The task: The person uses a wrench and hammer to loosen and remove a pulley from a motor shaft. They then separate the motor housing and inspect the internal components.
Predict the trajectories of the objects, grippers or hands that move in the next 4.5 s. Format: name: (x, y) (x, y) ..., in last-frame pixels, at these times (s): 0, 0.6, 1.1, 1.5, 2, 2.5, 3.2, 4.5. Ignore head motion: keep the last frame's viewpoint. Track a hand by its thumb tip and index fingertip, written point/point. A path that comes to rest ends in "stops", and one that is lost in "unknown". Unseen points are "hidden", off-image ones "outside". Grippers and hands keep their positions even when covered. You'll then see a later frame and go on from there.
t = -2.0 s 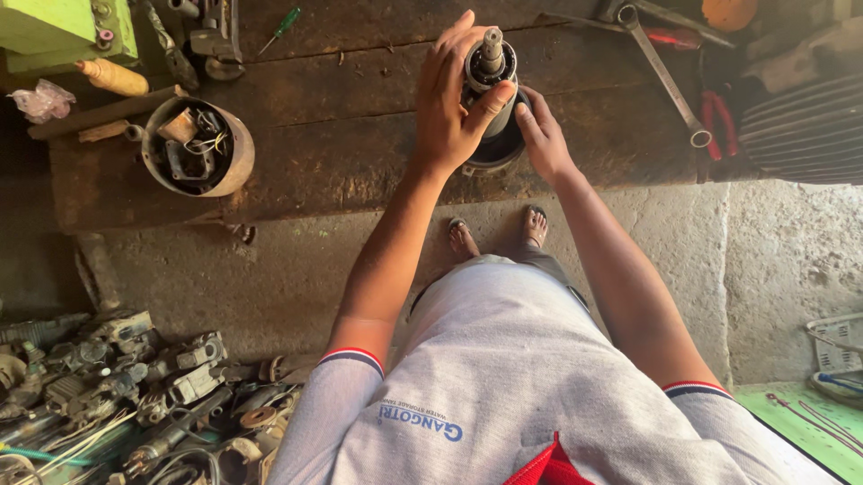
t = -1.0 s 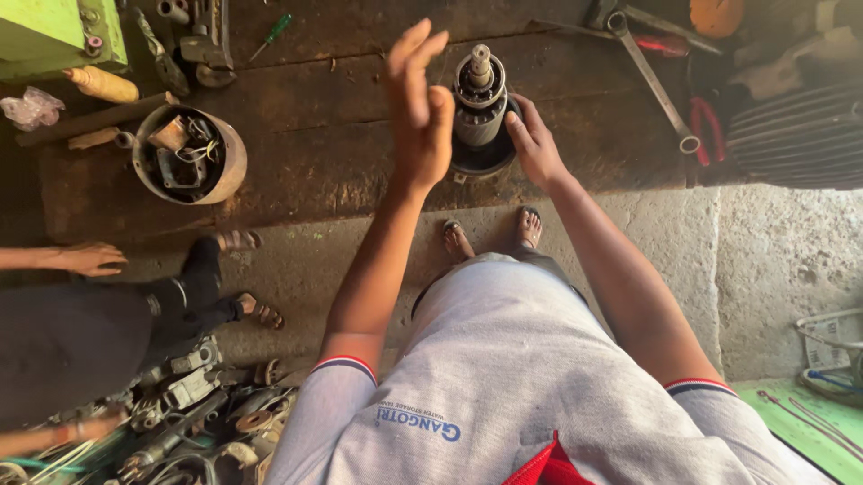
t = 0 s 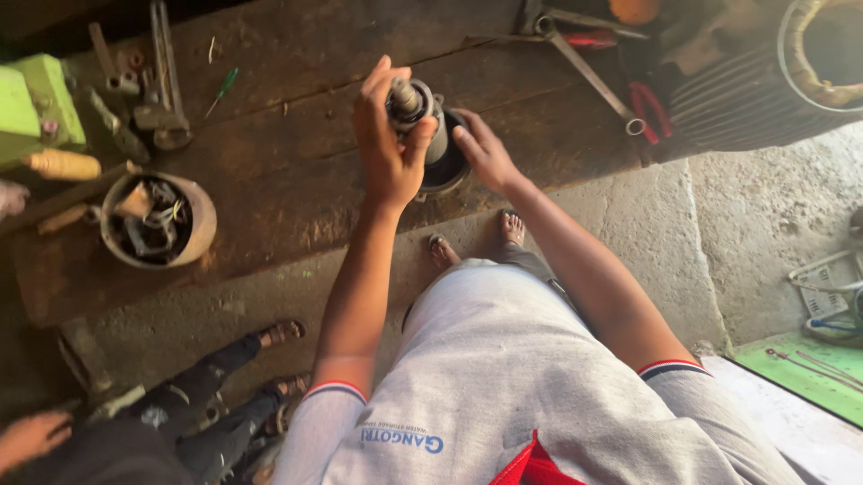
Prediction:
motor rotor with shaft and end housing: (426, 137) (419, 139) (419, 144) (417, 144) (388, 163) (217, 216) (201, 219) (206, 197)
round cast metal pump casing: hidden hidden hidden hidden outside outside outside (374, 189)
left hand: (433, 121)/(394, 72) (395, 131)/(366, 87) (367, 153)/(345, 127) (441, 136)/(415, 94) (380, 155)/(360, 142) (158, 210)/(137, 201) (162, 202)/(142, 198) (349, 135)/(310, 152)
right hand: (455, 131)/(451, 111) (455, 131)/(453, 110) (454, 136)/(453, 112) (454, 144)/(449, 125) (426, 175)/(438, 135) (277, 200)/(282, 160) (484, 171)/(475, 167) (479, 165)/(472, 157)

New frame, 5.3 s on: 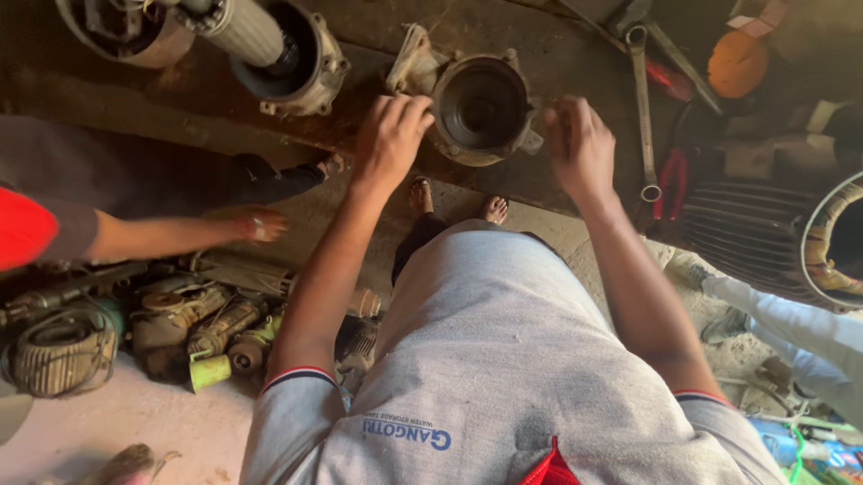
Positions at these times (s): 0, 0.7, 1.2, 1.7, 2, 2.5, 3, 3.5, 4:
left hand: (431, 115)/(427, 97) (448, 98)/(426, 95) (435, 95)/(442, 79) (465, 87)/(436, 72) (476, 34)/(483, 14) (478, 55)/(473, 24) (488, 38)/(471, 14) (486, 36)/(452, 44) (471, 40)/(478, 32)
right hand: (550, 113)/(558, 110) (523, 95)/(551, 101) (536, 89)/(560, 108) (531, 90)/(559, 94) (527, 46)/(548, 44) (526, 44)/(531, 26) (522, 43)/(530, 28) (519, 44)/(524, 31) (509, 46)/(527, 33)

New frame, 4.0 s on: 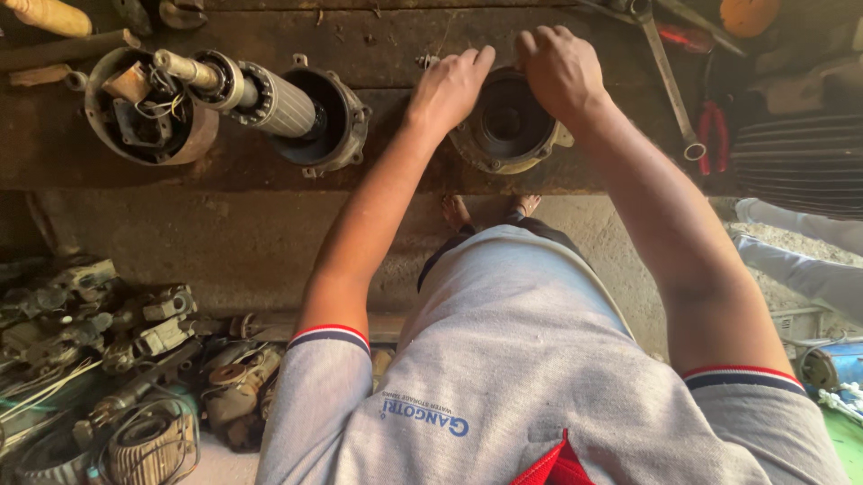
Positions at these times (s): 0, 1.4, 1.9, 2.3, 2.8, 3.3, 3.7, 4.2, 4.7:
left hand: (476, 68)/(481, 59) (466, 117)/(458, 106) (475, 125)/(456, 107) (484, 112)/(458, 112) (480, 108)/(459, 122) (459, 95)/(462, 108) (469, 123)/(465, 106) (476, 114)/(467, 106) (478, 129)/(486, 130)
right hand: (514, 63)/(528, 48) (525, 53)/(538, 46) (574, 47)/(569, 42) (553, 84)/(583, 89) (556, 88)/(581, 95) (559, 80)/(584, 93) (560, 76)/(583, 90) (560, 94)/(577, 77) (561, 71)/(582, 89)

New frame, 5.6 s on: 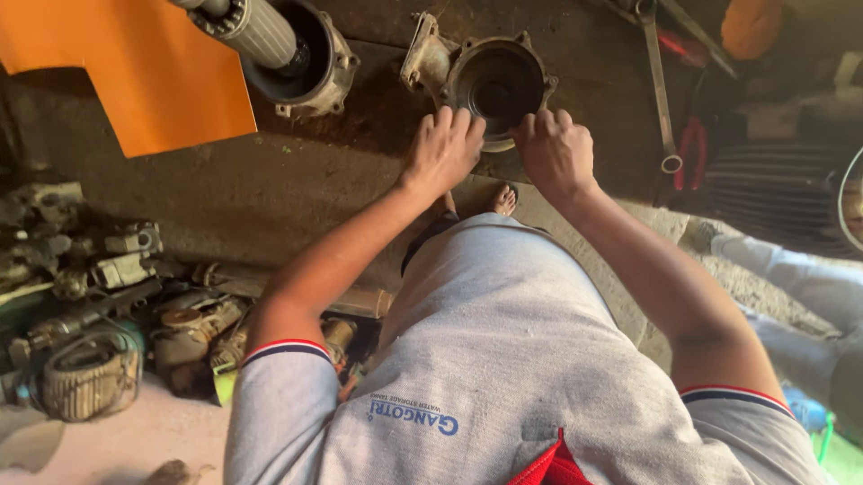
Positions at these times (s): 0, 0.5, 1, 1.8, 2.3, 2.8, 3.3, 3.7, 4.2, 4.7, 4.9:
handful of small dark bolts: hidden hidden hidden hidden hidden hidden (472, 156) (493, 180) (497, 177) (481, 167) (476, 169)
left hand: (478, 139)/(470, 124) (481, 132)/(453, 127) (481, 126)/(450, 129) (471, 135)/(460, 120) (473, 112)/(455, 116) (468, 105)/(462, 130) (459, 130)/(477, 141) (482, 155)/(500, 165) (484, 152)/(504, 162) (461, 147)/(481, 147) (462, 146)/(477, 148)
right hand: (515, 130)/(533, 125) (510, 135)/(524, 132) (507, 134)/(525, 127) (514, 140)/(514, 123) (522, 136)/(515, 121) (524, 134)/(517, 119) (523, 135)/(520, 120) (511, 131)/(532, 122) (515, 145)/(512, 135) (491, 145)/(482, 131) (477, 145)/(468, 124)

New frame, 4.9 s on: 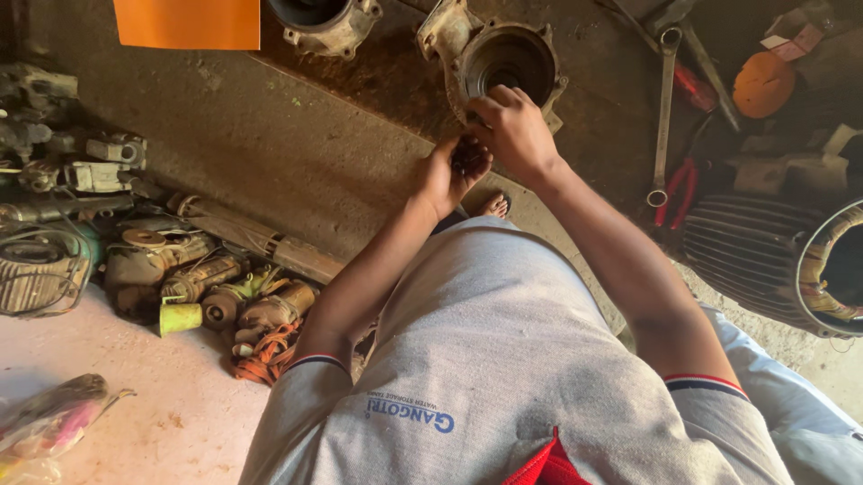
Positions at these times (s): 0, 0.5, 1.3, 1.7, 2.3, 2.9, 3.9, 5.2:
left hand: (460, 132)/(474, 137) (468, 126)/(471, 140) (471, 128)/(468, 150) (476, 123)/(471, 146) (475, 123)/(468, 145) (471, 120)/(462, 144) (479, 122)/(469, 144) (488, 128)/(480, 150)
right hand: (473, 129)/(470, 105) (539, 80)/(550, 82) (556, 71)/(574, 86) (557, 98)/(571, 83) (570, 120)/(572, 112) (575, 123)/(589, 112) (582, 108)/(604, 114) (608, 134)/(616, 123)

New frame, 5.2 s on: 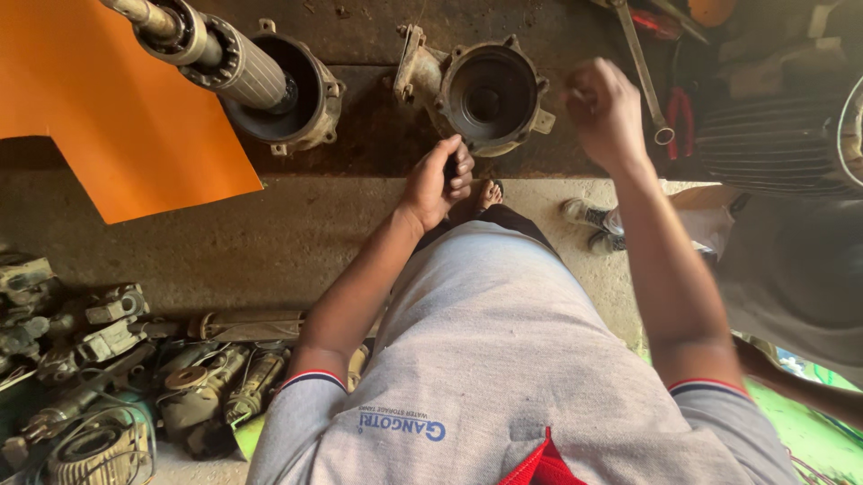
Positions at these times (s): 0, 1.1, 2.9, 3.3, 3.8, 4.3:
round cast metal pump casing: (484, 97) (484, 97) (484, 97) (484, 97) (484, 97) (448, 111)
flat dark metal blade: hidden hidden outside (358, 10) outside (518, 131)
left hand: (455, 136)/(457, 159) (608, 90)/(616, 81) (365, 190)/(362, 182) (331, 268)/(328, 261) (339, 253)/(336, 245) (452, 76)/(439, 50)
right hand: (570, 92)/(572, 79) (605, 186)/(610, 172) unknown

